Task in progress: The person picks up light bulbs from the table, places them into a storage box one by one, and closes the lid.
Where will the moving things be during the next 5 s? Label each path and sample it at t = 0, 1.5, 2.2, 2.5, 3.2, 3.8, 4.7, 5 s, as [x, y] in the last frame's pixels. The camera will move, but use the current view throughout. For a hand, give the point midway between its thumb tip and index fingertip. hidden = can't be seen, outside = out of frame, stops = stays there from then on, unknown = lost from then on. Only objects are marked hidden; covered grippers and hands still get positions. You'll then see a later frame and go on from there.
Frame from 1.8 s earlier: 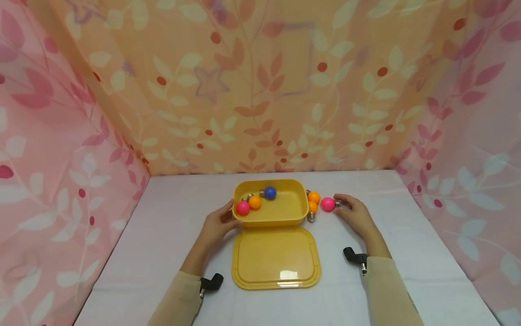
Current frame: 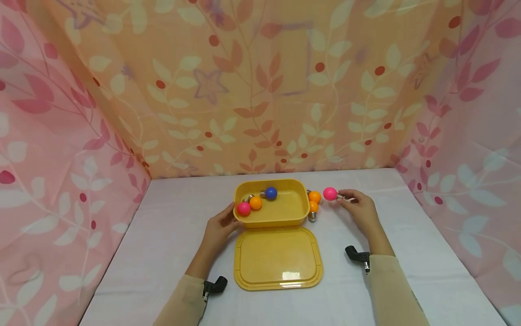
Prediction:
pink light bulb: [331, 194] [302, 193] [283, 193] [274, 195] [268, 207] [298, 208] stops
right hand: [338, 196] [308, 193] [286, 190] [277, 191] [269, 200] [270, 194] [290, 198] [298, 196]

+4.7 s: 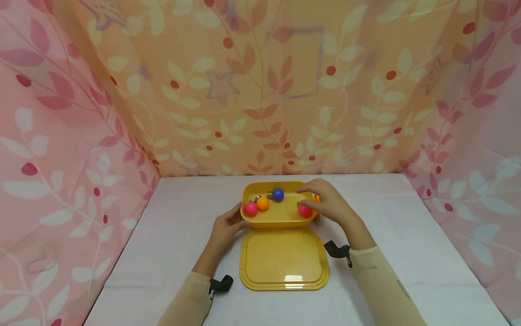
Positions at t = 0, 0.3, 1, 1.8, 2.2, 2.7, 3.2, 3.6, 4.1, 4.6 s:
orange light bulb: [321, 210] [321, 210] [321, 210] [321, 211] [322, 214] [322, 214] [323, 207] [323, 201] [325, 196] [313, 194]
right hand: [298, 199] [306, 197] [320, 199] [321, 210] [320, 213] [320, 213] [322, 207] [324, 201] [324, 196] [313, 194]

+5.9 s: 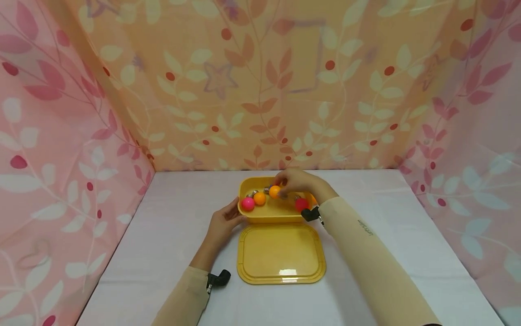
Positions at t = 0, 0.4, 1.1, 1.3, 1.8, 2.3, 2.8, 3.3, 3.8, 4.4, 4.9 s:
orange light bulb: [275, 192] [272, 197] [275, 211] stops
right hand: [275, 192] [271, 197] [274, 195] [278, 189] [291, 188] [297, 191] [311, 188] [319, 189] [318, 194] stops

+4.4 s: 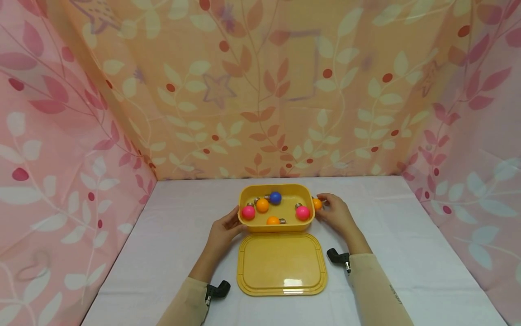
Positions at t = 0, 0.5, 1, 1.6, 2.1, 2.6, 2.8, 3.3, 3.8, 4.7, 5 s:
orange light bulb: [317, 205] [318, 201] [322, 195] [325, 189] [323, 186] [313, 188] [308, 189] [291, 194] [284, 196] [279, 206] [276, 211]
right hand: [316, 204] [319, 202] [323, 195] [327, 189] [326, 184] [314, 186] [308, 188] [290, 194] [282, 197] [277, 206] [276, 205]

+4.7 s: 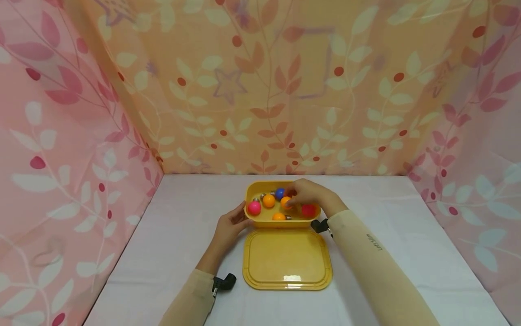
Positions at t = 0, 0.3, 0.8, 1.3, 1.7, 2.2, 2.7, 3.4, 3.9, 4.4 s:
left hand: [248, 211] [248, 211] [248, 212] [248, 211] [248, 212] [248, 212] [247, 212] [245, 216] [236, 236] [240, 248]
right hand: [284, 202] [283, 202] [285, 198] [294, 199] [301, 202] [309, 209] [316, 218] [325, 234] [326, 241] [326, 246]

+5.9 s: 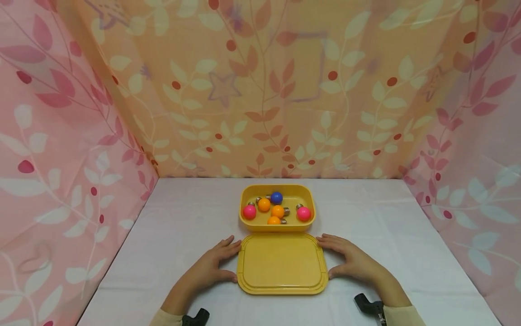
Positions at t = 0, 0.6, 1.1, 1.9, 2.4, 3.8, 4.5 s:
yellow plastic box lid: [282, 264] [286, 254] [287, 248] [283, 243] [279, 231] stops
left hand: [239, 263] [240, 254] [239, 248] [235, 246] stops
right hand: [322, 261] [327, 251] [328, 245] [325, 242] stops

